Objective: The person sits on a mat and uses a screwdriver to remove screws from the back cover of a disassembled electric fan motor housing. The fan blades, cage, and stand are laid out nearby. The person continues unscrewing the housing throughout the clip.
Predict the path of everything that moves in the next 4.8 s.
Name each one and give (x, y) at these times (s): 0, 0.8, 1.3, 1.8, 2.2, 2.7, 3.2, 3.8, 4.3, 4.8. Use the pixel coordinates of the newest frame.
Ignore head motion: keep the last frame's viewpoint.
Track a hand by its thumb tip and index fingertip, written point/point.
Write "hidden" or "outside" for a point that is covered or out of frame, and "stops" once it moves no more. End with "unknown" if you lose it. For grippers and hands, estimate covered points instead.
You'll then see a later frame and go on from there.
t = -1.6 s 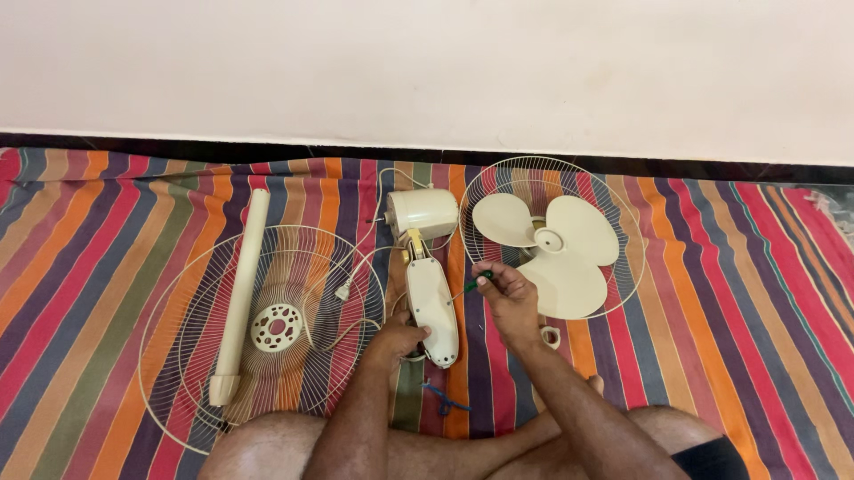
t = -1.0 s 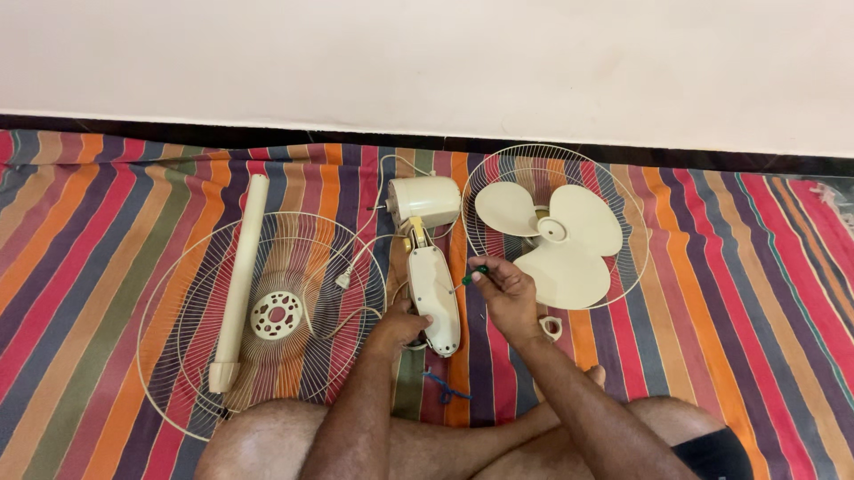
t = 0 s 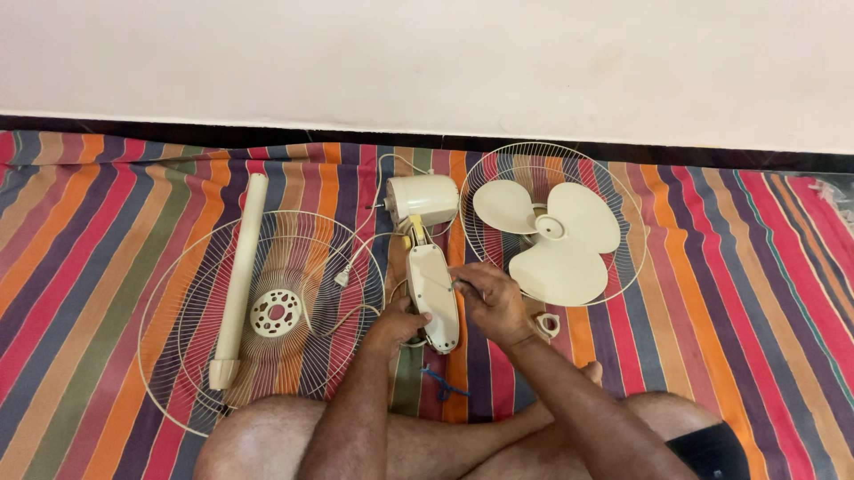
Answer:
right hand: (459, 284)/(453, 268) (460, 283)/(466, 272) (457, 280)/(464, 277) (460, 282)/(462, 281) (461, 295)/(460, 286) (452, 287)/(455, 281) (462, 278)/(462, 251) (463, 278)/(464, 259) (463, 282)/(461, 255) (466, 277)/(468, 259)

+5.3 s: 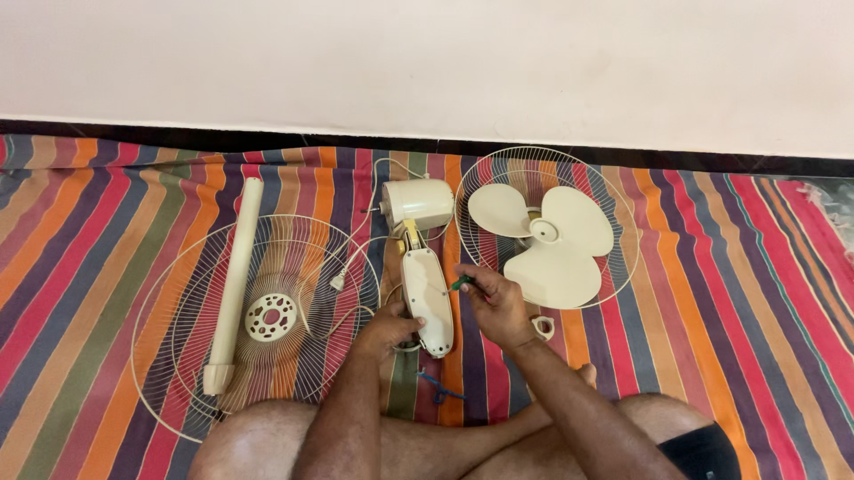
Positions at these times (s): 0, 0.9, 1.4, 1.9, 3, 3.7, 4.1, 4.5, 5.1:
left hand: (424, 322)/(415, 310) (432, 311)/(443, 286) (442, 304)/(447, 287) (425, 307)/(442, 292) (430, 307)/(419, 296) (426, 307)/(420, 304) stops
right hand: (462, 286)/(458, 269) (476, 277)/(478, 263) (475, 283)/(477, 270) (458, 288)/(460, 273) (455, 289)/(457, 273) (465, 271)/(463, 247) (456, 277)/(453, 254) (450, 284)/(446, 262) (454, 276)/(447, 253)

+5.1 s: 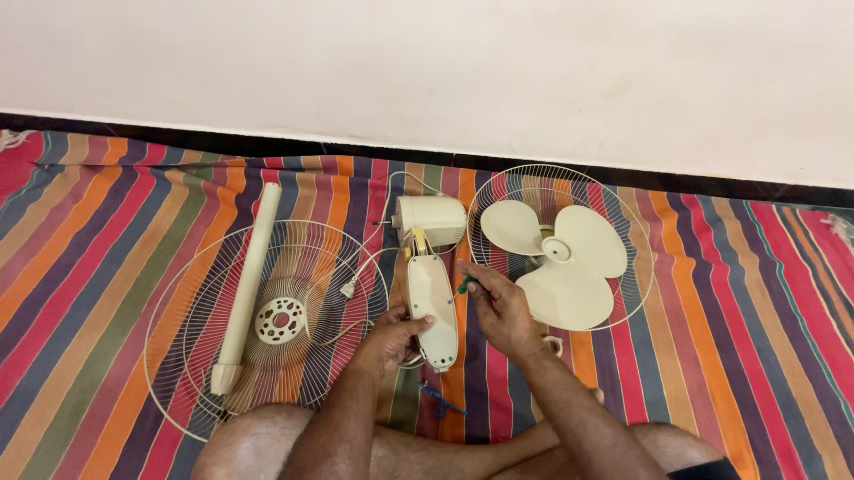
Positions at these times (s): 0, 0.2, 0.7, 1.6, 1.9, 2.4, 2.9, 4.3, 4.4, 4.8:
right hand: (465, 287)/(460, 264) (464, 283)/(462, 262) (465, 285)/(462, 265) (464, 284)/(461, 269) (466, 283)/(462, 263) (474, 279)/(469, 260) (472, 278)/(468, 259) (468, 280)/(469, 264) (472, 280)/(470, 261) (480, 278)/(478, 262)

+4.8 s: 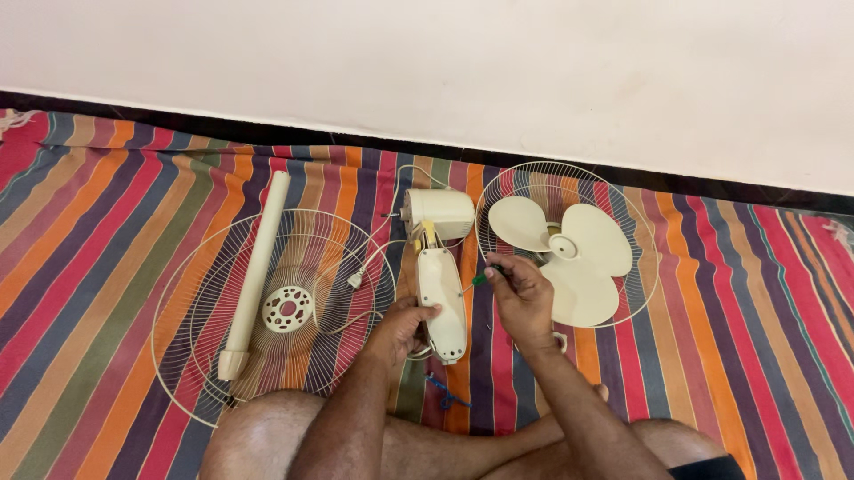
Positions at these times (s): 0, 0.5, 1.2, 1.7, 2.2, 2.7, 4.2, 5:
green-handled screwdriver: (479, 280) (477, 286) (476, 297) (473, 304) (472, 305) (471, 306) (492, 307) (489, 327)
left hand: (441, 304)/(439, 304) (441, 315)/(434, 305) (425, 320)/(441, 298) (440, 309)/(452, 305) (439, 311)/(453, 307) (444, 310)/(452, 304) (443, 313)/(444, 312) (451, 313)/(441, 306)
right hand: (488, 271)/(487, 255) (483, 278)/(483, 266) (485, 294)/(489, 283) (483, 304)/(488, 292) (482, 306)/(486, 293) (480, 306)/(484, 292) (500, 307)/(505, 298) (508, 306)/(497, 303)

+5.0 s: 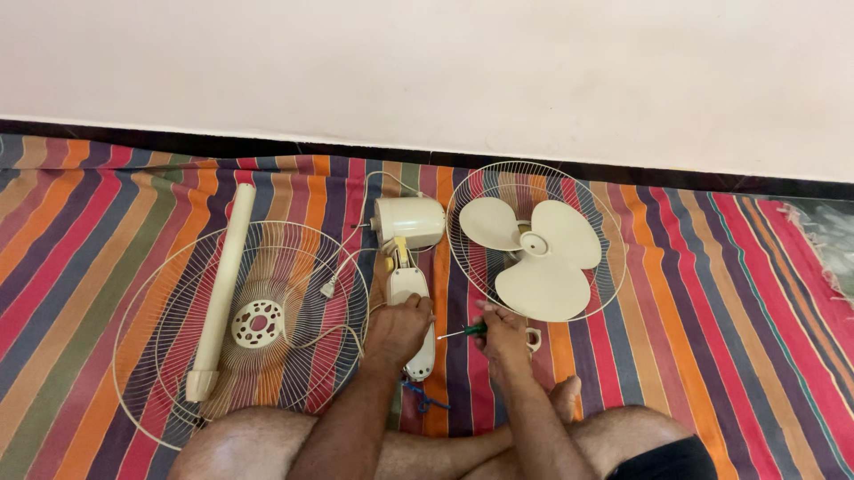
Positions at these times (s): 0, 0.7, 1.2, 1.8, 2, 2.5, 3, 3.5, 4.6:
green-handled screwdriver: (470, 331) hidden hidden hidden hidden hidden (468, 360) hidden (466, 295)
left hand: (431, 319)/(421, 312) (427, 324)/(423, 311) (421, 328)/(424, 304) (423, 324)/(426, 301) (424, 325)/(426, 303) (429, 324)/(431, 318) (440, 310)/(443, 307) (442, 314)/(444, 303) (414, 335)/(398, 302)
right hand: (488, 308)/(477, 306) (434, 325)/(433, 313) (431, 319)/(431, 310) (431, 321)/(431, 311) (432, 320)/(431, 313) (438, 313)/(437, 305) (448, 313)/(444, 306) (475, 321)/(474, 315) (469, 277)/(468, 260)

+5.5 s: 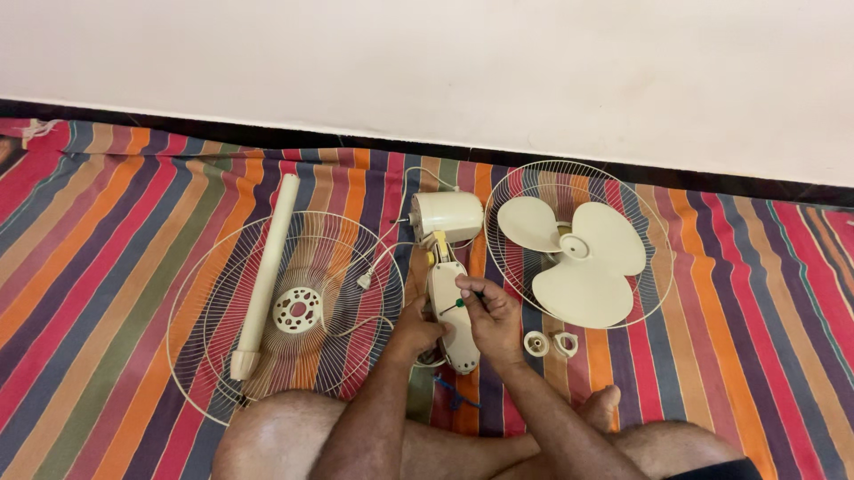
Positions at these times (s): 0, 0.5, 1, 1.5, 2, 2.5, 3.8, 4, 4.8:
green-handled screwdriver: (459, 303) (458, 305) (458, 306) (456, 302) (450, 305) (446, 314) (445, 304) stops
left hand: (451, 327)/(439, 295) (452, 326)/(437, 295) (454, 326)/(439, 294) (452, 326)/(439, 296) (452, 326)/(443, 300) (447, 327)/(438, 307) (449, 330)/(424, 287) (450, 329)/(431, 288) (450, 330)/(419, 283)
right hand: (463, 291)/(459, 281) (461, 295)/(456, 286) (459, 298)/(454, 286) (451, 301)/(450, 279) (454, 303)/(449, 289) (441, 317)/(437, 297) (451, 309)/(450, 292) (451, 307)/(451, 291) (440, 308)/(441, 287)

